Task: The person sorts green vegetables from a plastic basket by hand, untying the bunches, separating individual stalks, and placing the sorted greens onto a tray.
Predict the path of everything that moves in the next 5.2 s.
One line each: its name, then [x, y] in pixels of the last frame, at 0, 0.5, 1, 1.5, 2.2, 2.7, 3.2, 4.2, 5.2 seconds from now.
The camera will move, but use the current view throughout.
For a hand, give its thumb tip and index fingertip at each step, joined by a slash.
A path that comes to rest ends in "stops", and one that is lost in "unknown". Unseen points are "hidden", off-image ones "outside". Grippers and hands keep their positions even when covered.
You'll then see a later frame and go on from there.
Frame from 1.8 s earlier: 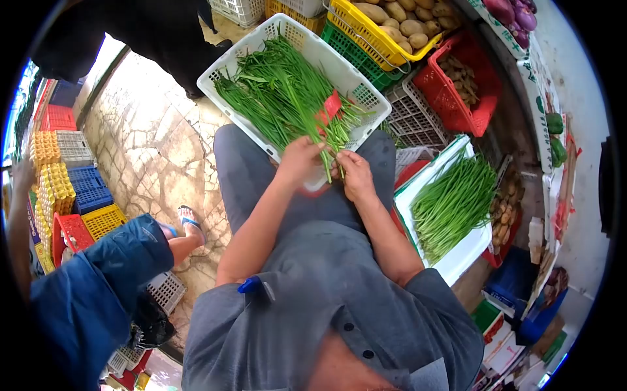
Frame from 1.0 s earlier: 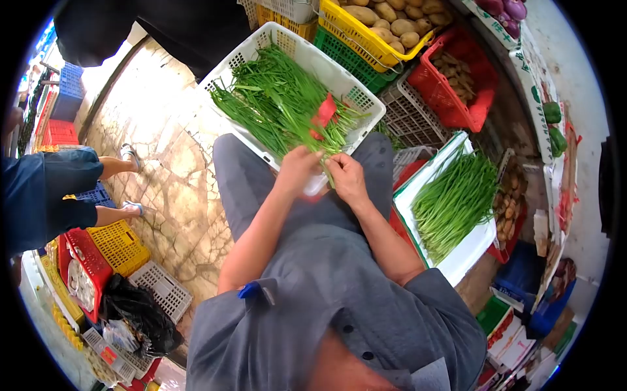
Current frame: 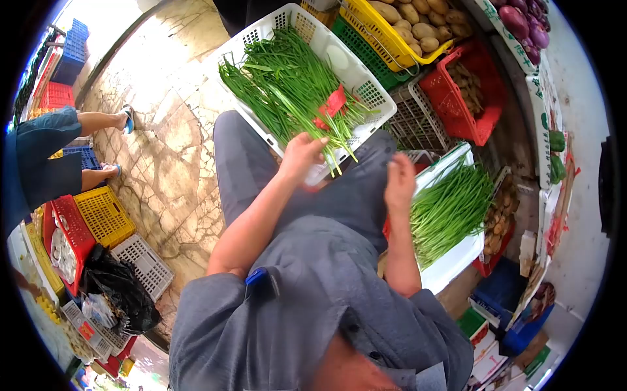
small bunch of green chives: [302, 122] [309, 125] [323, 117] [311, 122] [312, 108] [284, 105] [301, 118] [312, 101] [262, 102]
left hand: [324, 139]/[321, 146] [323, 143]/[324, 144] [329, 146]/[326, 141] [317, 140]/[317, 138] [318, 139]/[323, 130] [306, 130]/[305, 130] [323, 141]/[324, 142] [328, 148]/[326, 150] [282, 117]/[285, 121]
right hand: [392, 163]/[398, 155] [337, 159]/[337, 153] [335, 160]/[333, 160] [352, 155]/[346, 154] [424, 166]/[431, 161] [354, 148]/[354, 151] [338, 156]/[336, 156] [356, 117]/[353, 104] [371, 121]/[372, 119]

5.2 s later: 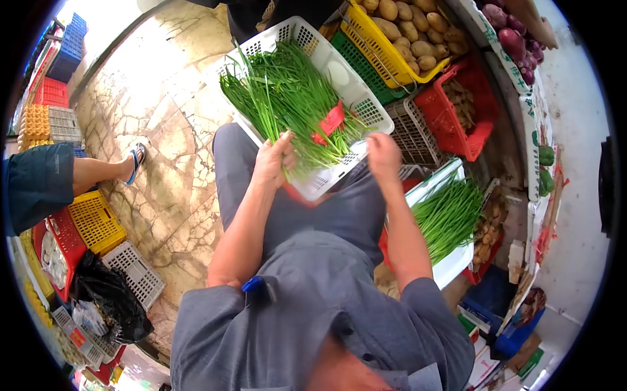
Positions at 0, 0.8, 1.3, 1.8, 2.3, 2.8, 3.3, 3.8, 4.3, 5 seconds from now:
small bunch of green chives: [266, 117] [286, 124] [288, 146] [287, 149] [287, 159] [276, 147] [409, 169] [479, 231] [460, 229] hidden
left hand: [286, 134]/[289, 138] [306, 151]/[308, 151] [295, 177]/[298, 174] [284, 200]/[286, 202] [275, 213]/[276, 215] [278, 190]/[281, 193] [370, 215]/[365, 216] [359, 200]/[360, 194] [323, 168]/[323, 168] [328, 196]/[329, 197]
right hand: [371, 140]/[372, 137] [326, 156]/[322, 160] [313, 174]/[303, 177] [323, 148]/[318, 148] [380, 132]/[375, 134] [409, 156]/[397, 159] [389, 190]/[391, 176] [469, 233]/[467, 230] [451, 230]/[456, 231] [320, 152]/[319, 148]

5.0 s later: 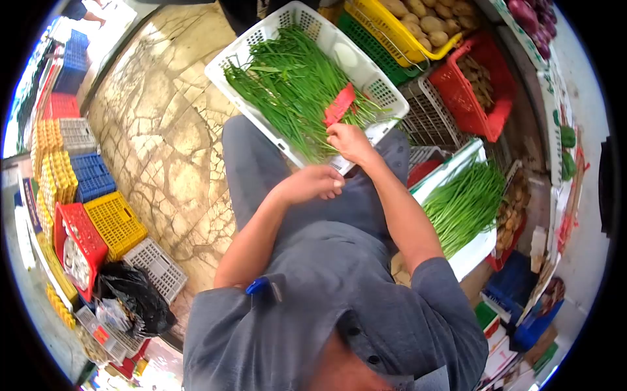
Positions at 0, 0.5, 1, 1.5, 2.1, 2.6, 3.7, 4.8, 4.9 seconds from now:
left hand: [340, 184]/[342, 184] [339, 178]/[338, 183] [333, 164]/[336, 168] [329, 136]/[333, 142] [329, 127]/[327, 135] [339, 120]/[336, 124] [335, 128]/[336, 130] [335, 140]/[342, 130] [335, 142]/[343, 130]
right hand: [331, 137]/[330, 133] [341, 135]/[345, 135] [341, 132]/[346, 131] [356, 155]/[350, 158] [382, 152]/[374, 152] [380, 160]/[375, 158] [367, 155]/[362, 151] [355, 167]/[351, 165] [354, 169]/[350, 165]

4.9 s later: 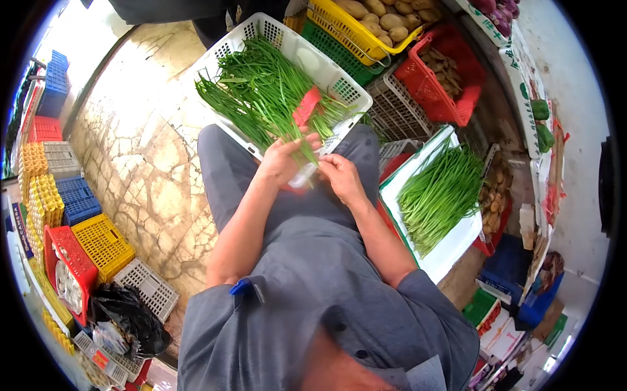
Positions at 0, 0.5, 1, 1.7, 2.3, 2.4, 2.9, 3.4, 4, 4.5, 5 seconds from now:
small bunch of green chives: [293, 127] [291, 130] [293, 130] [300, 127] [315, 130] [317, 130] [321, 127] [320, 131] [332, 130] [334, 139] [346, 146]
left hand: [300, 139]/[307, 128] [300, 141]/[307, 130] [303, 144]/[310, 132] [314, 148]/[319, 143] [319, 150]/[325, 145] [320, 153]/[328, 147] [320, 155]/[322, 159] [318, 155]/[327, 153] [327, 164]/[335, 160] [325, 166]/[333, 167] [328, 161]/[332, 166]
right hand: [322, 164]/[319, 162] [321, 164]/[320, 160] [323, 152]/[322, 146] [314, 118]/[317, 118] [389, 118]/[385, 115] [384, 127]/[380, 124] [338, 117]/[338, 121] [388, 115]/[385, 115] [366, 112]/[366, 98] [363, 117]/[357, 109] [384, 129]/[381, 126]

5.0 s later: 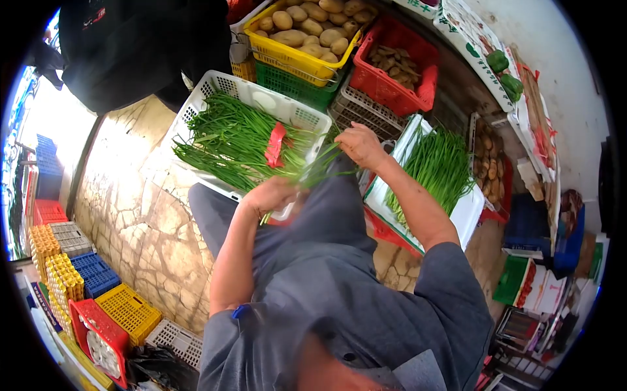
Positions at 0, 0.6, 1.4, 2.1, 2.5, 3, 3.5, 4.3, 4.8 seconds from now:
small bunch of green chives: [312, 171] [281, 165] [287, 155] [286, 154] [281, 151] [286, 157] [342, 146] [437, 194] hidden
left hand: [298, 189]/[305, 192] [274, 179]/[283, 185] [289, 155]/[300, 149] [291, 163]/[296, 158] [291, 166]/[295, 159] [292, 158]/[297, 155] [338, 160]/[342, 158] [266, 169]/[271, 168] [248, 168]/[249, 163]
right hand: [342, 143]/[339, 141] [383, 126]/[387, 123] [307, 184]/[302, 189] [309, 190]/[309, 189] [312, 185]/[311, 186] [308, 192]/[304, 192] [345, 188]/[337, 187] [431, 213]/[433, 215] [398, 173]/[398, 170]

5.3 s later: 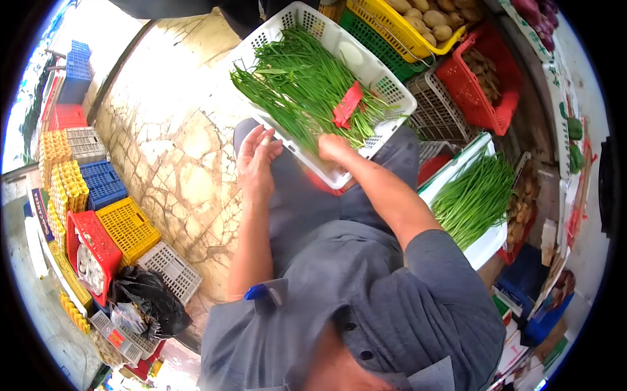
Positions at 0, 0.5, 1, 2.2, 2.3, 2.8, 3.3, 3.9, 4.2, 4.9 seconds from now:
large handful of green chives: [284, 115] [287, 109] [314, 89] [339, 123] [341, 124] [339, 121] [340, 120] [333, 119] [333, 119] [344, 126]
few green chive stalks: hidden hidden hidden hidden hidden hidden hidden hidden [336, 134] [319, 134]
left hand: [263, 138]/[265, 130] [258, 140]/[262, 135] [297, 138]/[302, 133] [344, 162]/[338, 166] [343, 161]/[334, 159] [359, 156]/[357, 158] [366, 134]/[369, 140] [359, 150]/[360, 153] [352, 155]/[354, 156] [320, 171]/[324, 170]
right hand: [327, 149]/[326, 148] [324, 141]/[329, 138] [348, 130]/[348, 130] [386, 154]/[385, 156] [389, 154]/[389, 153] [393, 147]/[392, 147] [372, 163]/[373, 160] [379, 166]/[382, 167] [365, 167]/[367, 165] [451, 121]/[454, 116]

